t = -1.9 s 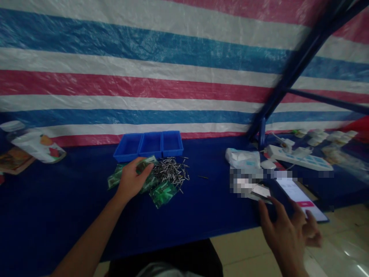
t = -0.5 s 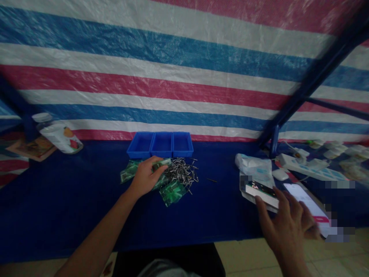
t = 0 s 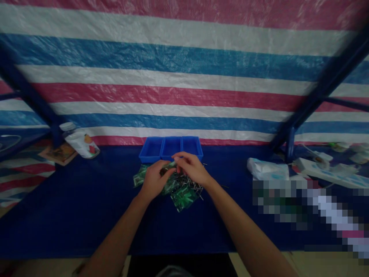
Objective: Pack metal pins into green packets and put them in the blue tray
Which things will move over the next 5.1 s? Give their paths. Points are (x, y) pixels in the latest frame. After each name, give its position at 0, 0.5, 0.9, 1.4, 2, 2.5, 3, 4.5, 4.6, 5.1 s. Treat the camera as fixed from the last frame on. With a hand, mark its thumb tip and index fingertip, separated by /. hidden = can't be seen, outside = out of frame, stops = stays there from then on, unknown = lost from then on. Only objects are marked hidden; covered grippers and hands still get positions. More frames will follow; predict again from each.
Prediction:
small green packet: (170, 165) (176, 167) (165, 157) (150, 145) (156, 148) stops
left hand: (173, 168)/(173, 166) (170, 168)/(176, 162) (159, 159)/(163, 156) (148, 158)/(151, 153) (155, 164)/(158, 160) (173, 167)/(171, 157) (174, 168)/(174, 165) (170, 161)/(169, 174) stops
right hand: (175, 159)/(171, 159) (180, 161)/(178, 162) (189, 155)/(188, 152) (191, 155)/(190, 156) (187, 160)/(185, 160) (174, 172)/(175, 173) (175, 171)/(177, 173) (174, 166)/(173, 175) (174, 167)/(172, 175) (171, 169)/(175, 179)

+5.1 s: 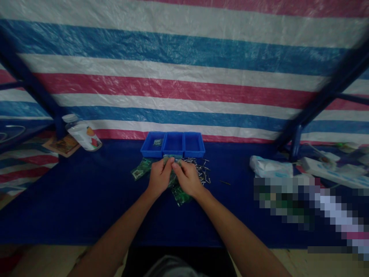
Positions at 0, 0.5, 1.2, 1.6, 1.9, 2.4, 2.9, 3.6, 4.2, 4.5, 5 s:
small green packet: (173, 161) (173, 161) (149, 138) (149, 140) (150, 139) (157, 141) stops
left hand: (173, 158)/(171, 170) (172, 159)/(168, 173) (141, 145)/(137, 142) (150, 144)/(147, 140) (150, 137)/(144, 136) (156, 141)/(154, 141) (155, 142)/(154, 138) (155, 140)/(161, 140) (174, 158)/(167, 169) (172, 156)/(168, 169) (171, 156)/(169, 170)
right hand: (173, 164)/(176, 173) (173, 166)/(178, 176) (168, 175)/(172, 175) (164, 186)/(165, 179) (166, 184)/(166, 179) (165, 183)/(164, 174) (165, 180)/(165, 177) (176, 159)/(173, 160) (174, 162)/(177, 171) stops

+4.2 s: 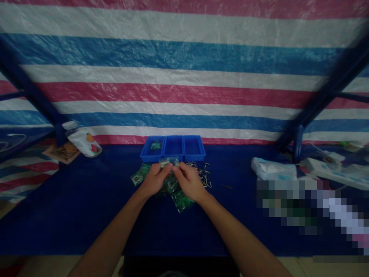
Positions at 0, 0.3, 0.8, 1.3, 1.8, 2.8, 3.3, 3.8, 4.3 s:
small green packet: (170, 163) (172, 163) (172, 165) (157, 142) (157, 143) stops
left hand: (173, 163)/(167, 175) (171, 161)/(168, 175) (170, 161)/(169, 175) (153, 136)/(154, 140) (152, 142)/(157, 137) (155, 156)/(157, 155) (175, 168)/(175, 169) stops
right hand: (173, 167)/(177, 177) (174, 167)/(176, 178) (175, 167)/(177, 179) (178, 163)/(178, 168) (172, 172)/(172, 176) (170, 182)/(162, 180) (179, 164)/(179, 160) (176, 166)/(176, 166) (175, 167)/(177, 170)

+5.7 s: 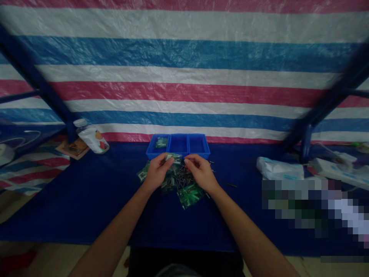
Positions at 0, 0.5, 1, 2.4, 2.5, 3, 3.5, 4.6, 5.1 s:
small green packet: (174, 159) (161, 145) stops
metal pin: hidden hidden hidden hidden hidden hidden (186, 164) (180, 142) hidden
left hand: (175, 158)/(170, 165) (152, 145)/(150, 144) (171, 166)/(173, 164) (173, 172)/(176, 168) (174, 172)/(176, 168) (174, 172)/(176, 167) (174, 172)/(176, 167) (172, 170)/(175, 161) (169, 160)/(174, 156)
right hand: (185, 161)/(183, 160) (180, 169)/(178, 169) (177, 182)/(176, 177) (181, 177)/(180, 178) (181, 177)/(179, 177) (189, 172)/(179, 166) (184, 164)/(182, 159) (192, 154)/(190, 156) (189, 159)/(188, 153)

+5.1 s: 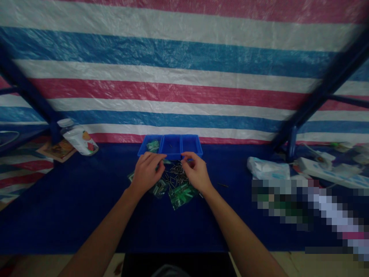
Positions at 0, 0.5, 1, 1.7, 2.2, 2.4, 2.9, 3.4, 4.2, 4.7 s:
small green packet: (165, 162) (170, 163) (170, 163) (169, 164) (168, 164) (169, 164) (148, 140) (154, 146) stops
left hand: (161, 162)/(167, 157) (171, 165)/(170, 156) (171, 164)/(171, 163) (171, 164)/(171, 167) (172, 165)/(172, 166) (173, 166)/(171, 168) (151, 140)/(147, 129) (156, 145)/(157, 146) (135, 179)/(135, 173) (134, 181)/(137, 167)
right hand: (181, 161)/(180, 154) (175, 165)/(172, 162) (174, 165)/(172, 165) (174, 165)/(173, 168) (175, 163)/(173, 167) (175, 164)/(173, 168) (178, 162)/(175, 164) (176, 163)/(173, 166) (171, 172)/(167, 173) (171, 173)/(167, 174)

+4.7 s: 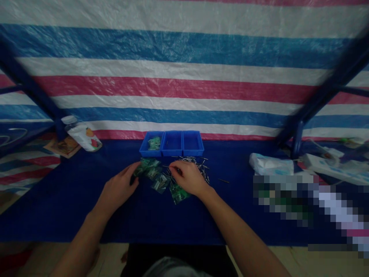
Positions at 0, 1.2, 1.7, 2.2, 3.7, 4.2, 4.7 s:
small green packet: (137, 172) (170, 155) (170, 157) (170, 159) (153, 142) stops
left hand: (136, 177)/(139, 163) (171, 161)/(171, 165) (169, 161)/(169, 167) (171, 162)/(171, 165) (154, 144)/(153, 151) (149, 144)/(152, 144) (139, 153)/(139, 155)
right hand: (172, 168)/(168, 170) (173, 163)/(174, 167) (171, 165)/(175, 169) (171, 165)/(174, 169) (176, 159)/(174, 158) stops

